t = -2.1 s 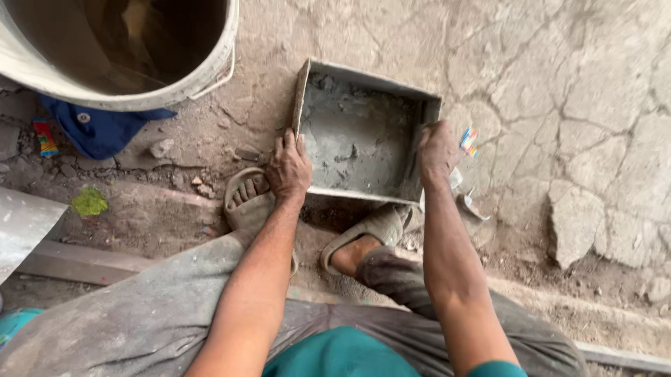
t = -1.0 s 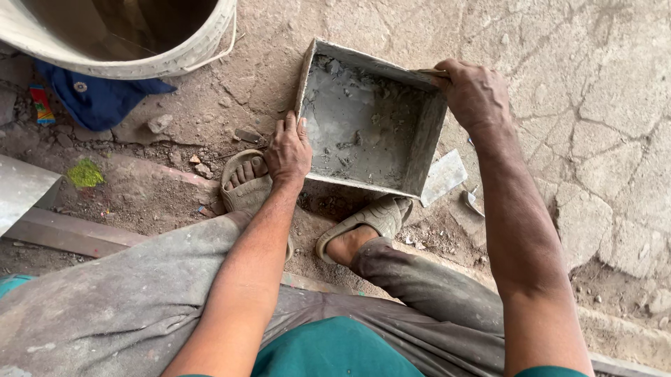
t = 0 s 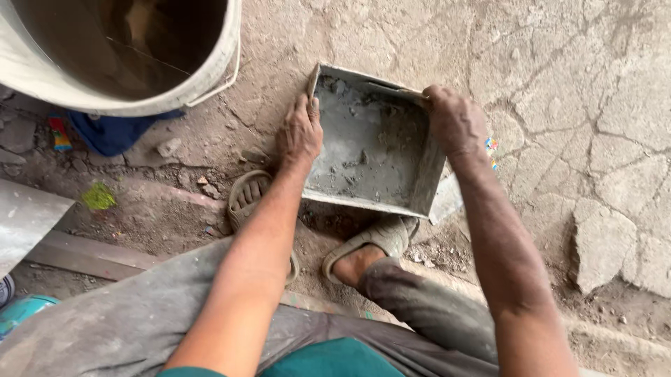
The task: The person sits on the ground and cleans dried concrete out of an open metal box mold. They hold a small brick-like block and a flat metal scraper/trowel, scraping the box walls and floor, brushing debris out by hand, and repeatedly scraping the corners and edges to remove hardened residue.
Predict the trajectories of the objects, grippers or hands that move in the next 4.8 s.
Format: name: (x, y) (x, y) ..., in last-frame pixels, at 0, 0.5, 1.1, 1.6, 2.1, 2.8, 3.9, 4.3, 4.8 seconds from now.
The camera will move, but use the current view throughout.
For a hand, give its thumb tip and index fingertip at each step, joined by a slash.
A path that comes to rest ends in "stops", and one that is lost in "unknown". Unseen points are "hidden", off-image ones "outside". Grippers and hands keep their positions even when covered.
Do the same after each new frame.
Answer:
open metal box mold: (373, 141) (371, 141) (374, 142) (369, 142) (371, 142) (372, 141) (375, 145) (355, 131) (381, 131)
wide scraper with wooden handle: (407, 92) (388, 85) (369, 84) (354, 78) (375, 86) (396, 102) (378, 120) (418, 141) (440, 142)
left hand: (314, 99)/(307, 100) (310, 98)/(306, 98) (310, 97)/(307, 96) (312, 98)/(309, 97) (310, 99)/(307, 99) (311, 99)/(308, 98) (311, 99)/(306, 110) (295, 154)/(284, 156) (340, 149)/(323, 141)
right hand: (428, 97)/(427, 98) (404, 89)/(404, 91) (392, 98)/(394, 94) (369, 79)/(366, 80) (390, 90)/(392, 92) (414, 104)/(411, 97) (404, 133)/(401, 122) (444, 159)/(445, 155) (451, 136)/(456, 133)

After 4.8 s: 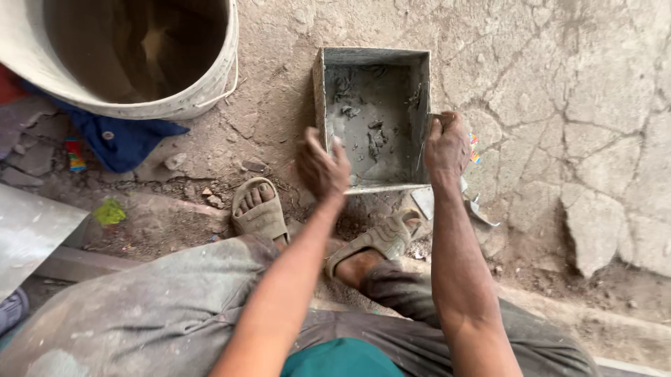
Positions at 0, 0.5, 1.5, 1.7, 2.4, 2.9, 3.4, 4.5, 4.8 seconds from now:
open metal box mold: (373, 120) (376, 112) (374, 111) (375, 111) (375, 105) (374, 109) (373, 113) (377, 114) (378, 113)
wide scraper with wooden handle: (428, 128) (424, 88) (437, 82) (421, 89) (438, 110) (431, 154) (450, 116) (445, 57) (440, 155)
left hand: (338, 139)/(321, 135) (326, 128)/(319, 125) (327, 131)/(320, 128) (327, 132)/(319, 128) (326, 128)/(316, 122) (327, 131)/(318, 126) (330, 134)/(316, 126) (331, 136)/(318, 118) (329, 137)/(317, 118)
right hand: (437, 120)/(441, 118) (428, 75)/(433, 78) (433, 79)/(439, 85) (430, 73)/(440, 72) (441, 90)/(446, 88) (426, 125)/(435, 125) (474, 125)/(493, 116) (451, 87)/(452, 86) (457, 171)/(457, 170)

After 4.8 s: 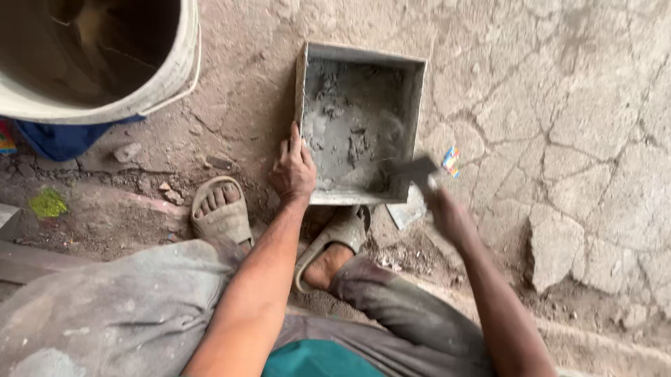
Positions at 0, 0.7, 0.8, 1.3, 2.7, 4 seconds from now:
open metal box mold: (359, 124) (354, 128) (354, 129) (353, 126) (355, 124) (342, 142)
wide scraper with wooden handle: (418, 173) (414, 184) (420, 181) (422, 155) (398, 113) (467, 168)
left hand: (303, 143)/(292, 121) (299, 143)/(289, 122) (299, 144)/(290, 123) (301, 141)/(291, 120) (303, 148)/(292, 123) (355, 196)/(360, 205)
right hand: (432, 192)/(432, 190) (411, 181)/(413, 174) (425, 207)/(419, 209) (431, 157)/(434, 154) (403, 102)/(410, 100) (482, 189)/(490, 186)

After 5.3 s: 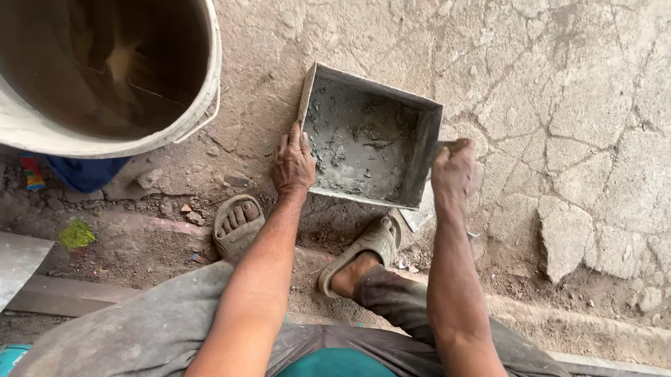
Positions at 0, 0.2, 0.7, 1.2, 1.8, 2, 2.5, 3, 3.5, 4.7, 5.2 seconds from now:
wide scraper with wooden handle: (446, 146) (423, 129) (428, 164) (434, 162) (434, 188) (442, 175) (424, 194) (436, 158) (439, 168) (441, 181) (431, 150)
left hand: (303, 136)/(293, 121) (304, 136)/(294, 121) (304, 136)/(295, 120) (303, 135)/(294, 122) (303, 136)/(291, 125) (302, 133)/(292, 123) (306, 132)/(296, 125) (307, 135)/(297, 127) (297, 148)/(297, 132) (295, 149)/(294, 132) (298, 153)/(291, 134)
right hand: (447, 149)/(455, 145) (430, 135)/(437, 137) (429, 159)/(447, 148) (437, 157)/(448, 148) (440, 156)/(445, 160) (438, 157)/(443, 161) (424, 163)/(428, 159) (453, 194)/(453, 192) (471, 165)/(456, 157) (438, 199)/(443, 200) (427, 154)/(428, 153)

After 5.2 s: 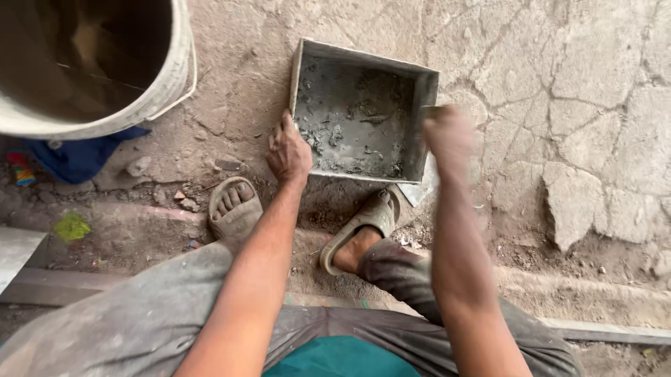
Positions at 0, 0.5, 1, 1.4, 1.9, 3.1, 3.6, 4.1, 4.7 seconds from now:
open metal box mold: (363, 111) (363, 112) (358, 118) (358, 118) (358, 118) (358, 118) (358, 118) (358, 118) (347, 115)
wide scraper with wooden handle: (430, 113) (413, 113) (372, 105) (370, 120) (393, 132) (353, 130) (347, 114) (370, 169) (276, 109)
flat rectangular metal scraper plate: (418, 187) (418, 187) (430, 180) (441, 168) (416, 152) (391, 161) (418, 183) (408, 106) (387, 114)
left hand: (292, 126)/(283, 108) (318, 123)/(298, 117) (375, 142)/(378, 148) (364, 155)/(367, 145) (381, 171)/(385, 166) (347, 167)/(351, 169) (318, 141)/(318, 100) (336, 160)/(347, 142) (285, 130)/(266, 119)
right hand: (426, 117)/(427, 116) (431, 117)/(429, 115) (439, 175)/(440, 185) (446, 158)/(452, 162) (411, 167)/(414, 152) (398, 161)/(387, 164) (437, 197)/(434, 188) (416, 127)/(412, 108) (391, 133)/(392, 126)

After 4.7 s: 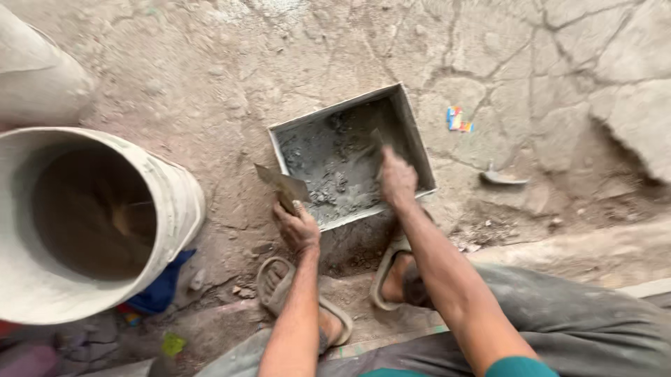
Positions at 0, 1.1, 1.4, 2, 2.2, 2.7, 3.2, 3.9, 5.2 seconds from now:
open metal box mold: (351, 156) (352, 158) (355, 160) (355, 162) (355, 161) (360, 162) (363, 159) stops
flat rectangular metal scraper plate: (377, 145) (394, 131) (390, 108) (353, 142) (365, 125) (355, 116) (335, 130) (324, 141) (314, 155)
right hand: (392, 157)/(391, 150) (396, 144)/(397, 144) (387, 126)/(390, 122) (379, 138)/(368, 134) (369, 128)/(352, 126) (369, 118)/(361, 120) (347, 127)/(338, 125) (321, 147)/(311, 142) (326, 178)/(314, 183)

